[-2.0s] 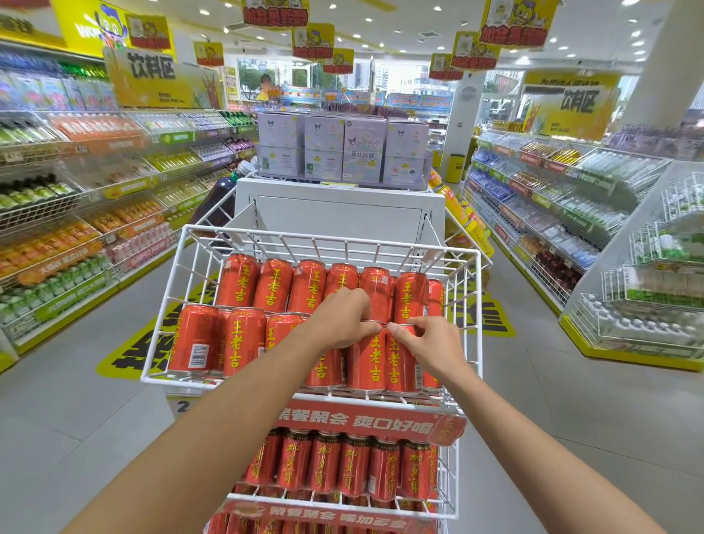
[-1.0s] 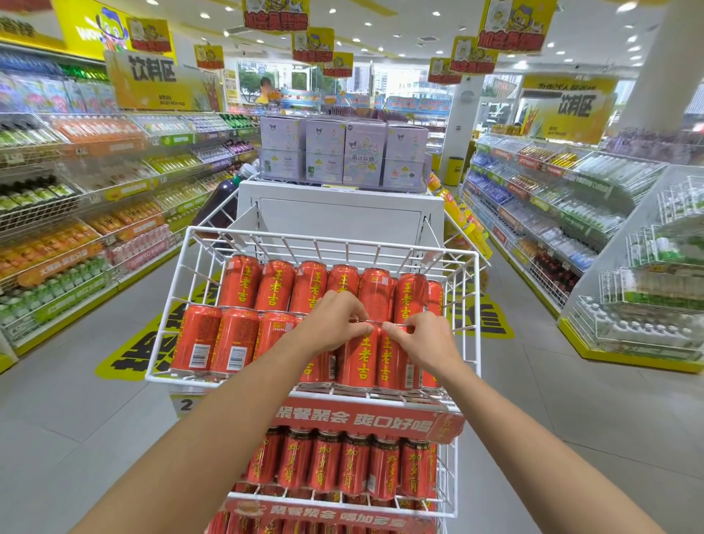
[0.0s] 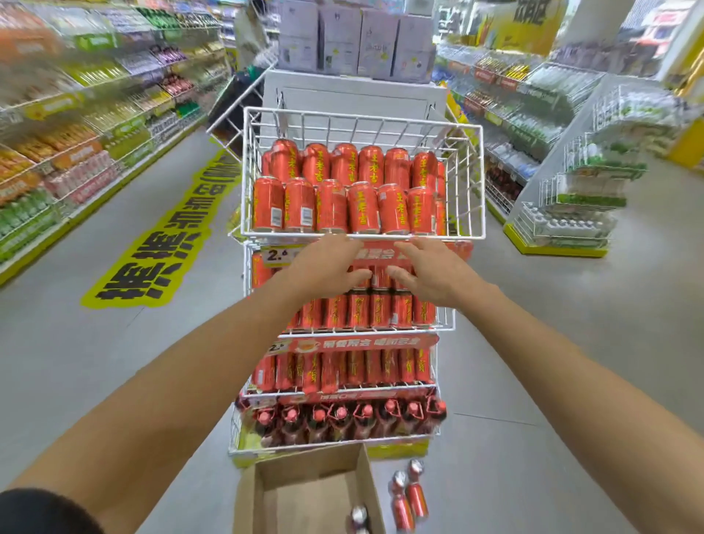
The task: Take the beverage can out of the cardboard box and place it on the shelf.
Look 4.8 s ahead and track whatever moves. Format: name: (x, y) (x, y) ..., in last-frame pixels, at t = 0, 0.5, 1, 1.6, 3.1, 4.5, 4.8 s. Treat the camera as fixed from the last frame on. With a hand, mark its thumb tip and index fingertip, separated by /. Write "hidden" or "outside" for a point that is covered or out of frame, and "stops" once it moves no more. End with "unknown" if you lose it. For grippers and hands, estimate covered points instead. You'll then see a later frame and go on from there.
red beverage can: hidden outside outside outside (293, 503) (290, 152) (285, 146)
red beverage can: hidden outside outside outside (323, 505) (325, 152) (315, 148)
left hand: (367, 276)/(351, 263) (300, 430)/(294, 420) outside/(284, 527) outside (297, 509)/(291, 497) (307, 136)/(291, 124) (296, 129)/(290, 119)
right hand: (384, 269)/(393, 246) (312, 431)/(320, 413) (326, 528)/(327, 516) outside (321, 521)/(322, 499) (318, 132)/(323, 140) (305, 126)/(322, 149)

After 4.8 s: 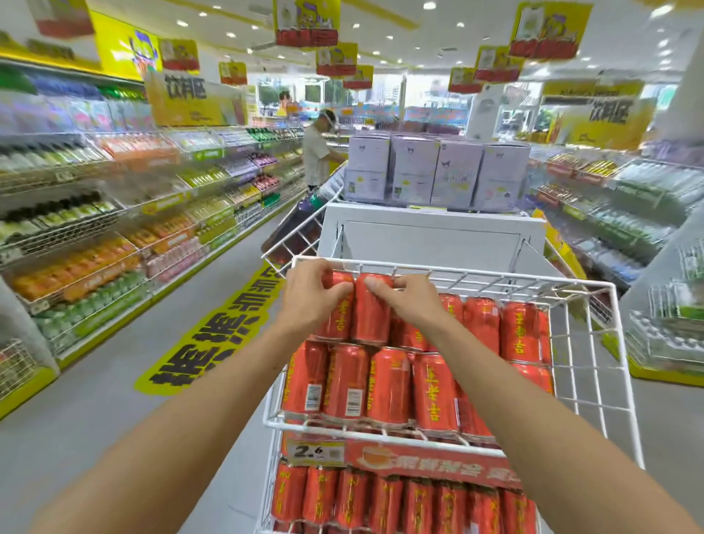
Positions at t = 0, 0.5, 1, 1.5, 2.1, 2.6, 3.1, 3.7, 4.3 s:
red beverage can: (336, 306) (328, 296) (326, 292) (327, 296) (316, 303) stops
red beverage can: (373, 309) (357, 310) (356, 309) (357, 310) (354, 319) stops
left hand: (351, 286)/(346, 272) (337, 286)/(316, 277) (336, 280)/(315, 276) (336, 280)/(321, 289) (353, 336)/(323, 329) outside/(397, 524) outside outside outside
right hand: (363, 280)/(383, 305) (347, 278)/(380, 307) (345, 279)/(384, 299) (343, 280)/(381, 305) (389, 327)/(401, 301) outside/(451, 500) outside outside outside

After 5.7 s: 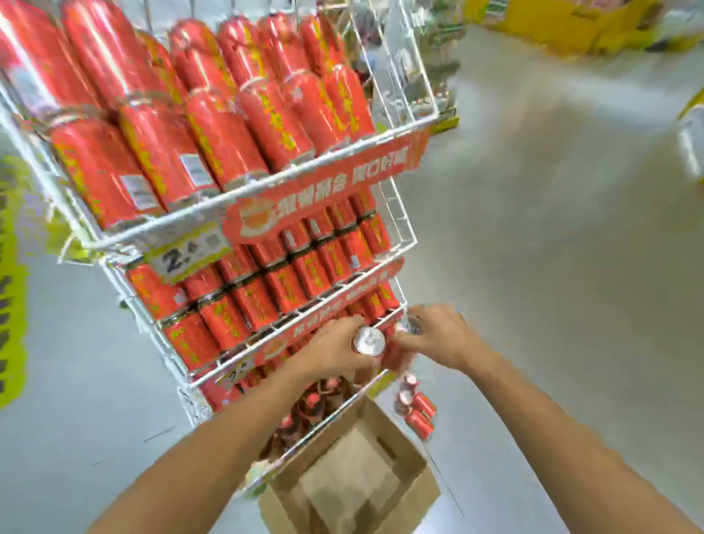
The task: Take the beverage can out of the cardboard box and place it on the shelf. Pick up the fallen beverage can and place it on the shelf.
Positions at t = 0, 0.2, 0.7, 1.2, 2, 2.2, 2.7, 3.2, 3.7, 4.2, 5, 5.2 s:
red beverage can: (366, 352) (381, 265) (356, 109) (197, 22) (183, 46) (182, 51) (188, 34) (183, 38) stops
red beverage can: (405, 339) (430, 246) (401, 85) (243, 20) (233, 48) (232, 52) (230, 45) (220, 32) stops
left hand: (377, 364)/(365, 340) (404, 268)/(378, 249) (382, 70)/(344, 90) outside (187, 13)/(154, 7) (186, 15)/(157, 24) outside/(173, 21) (343, 21)/outside (459, 161)/(421, 132) (473, 289)/(443, 267) (418, 403)/(402, 393) (412, 402)/(399, 393)
right hand: (396, 335)/(416, 336) (421, 226)/(438, 227) (388, 19)/(395, 33) outside (224, 16)/(271, 22) (222, 18)/(267, 25) outside/(271, 20) outside (460, 130)/(440, 103) (477, 277)/(458, 258) (427, 381)/(418, 366) (417, 387)/(408, 368)

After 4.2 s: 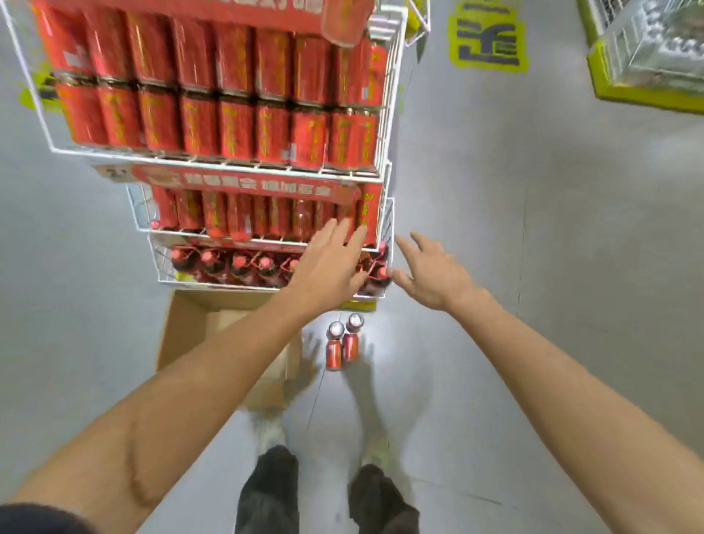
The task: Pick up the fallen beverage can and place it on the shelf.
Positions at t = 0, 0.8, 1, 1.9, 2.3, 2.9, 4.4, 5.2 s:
red beverage can: (336, 330) (336, 330) (338, 331) (298, 230) outside outside outside outside
red beverage can: (354, 323) (354, 323) (355, 325) (342, 227) outside outside outside outside
left hand: (365, 273)/(357, 225) (338, 344)/(333, 326) (340, 340)/(336, 324) (311, 229)/(280, 207) outside outside outside (355, 107)/(325, 75)
right hand: (391, 268)/(401, 233) (360, 335)/(368, 319) (353, 333)/(361, 314) (324, 215)/(367, 205) outside outside outside (402, 135)/(418, 86)

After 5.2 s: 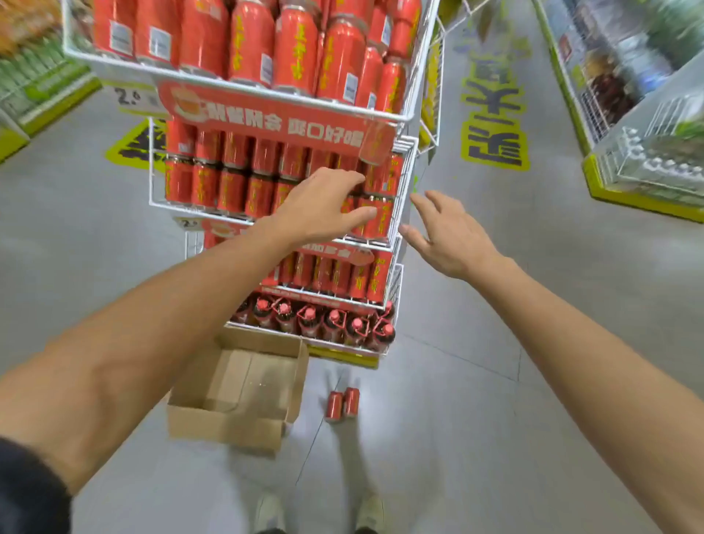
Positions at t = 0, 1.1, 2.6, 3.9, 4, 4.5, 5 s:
red beverage can: (334, 406) (334, 410) (312, 39) outside outside outside outside
red beverage can: (351, 402) (348, 407) (371, 29) (316, 42) (322, 44) (322, 41) (315, 29)
left hand: (374, 210)/(358, 187) (339, 407)/(330, 408) (351, 82)/(326, 61) outside outside outside outside
right hand: (404, 227)/(417, 198) (348, 410)/(355, 398) (361, 92)/(405, 43) (369, 87)/(400, 42) (373, 91)/(399, 45) (375, 94)/(392, 57) (371, 88)/(383, 64)

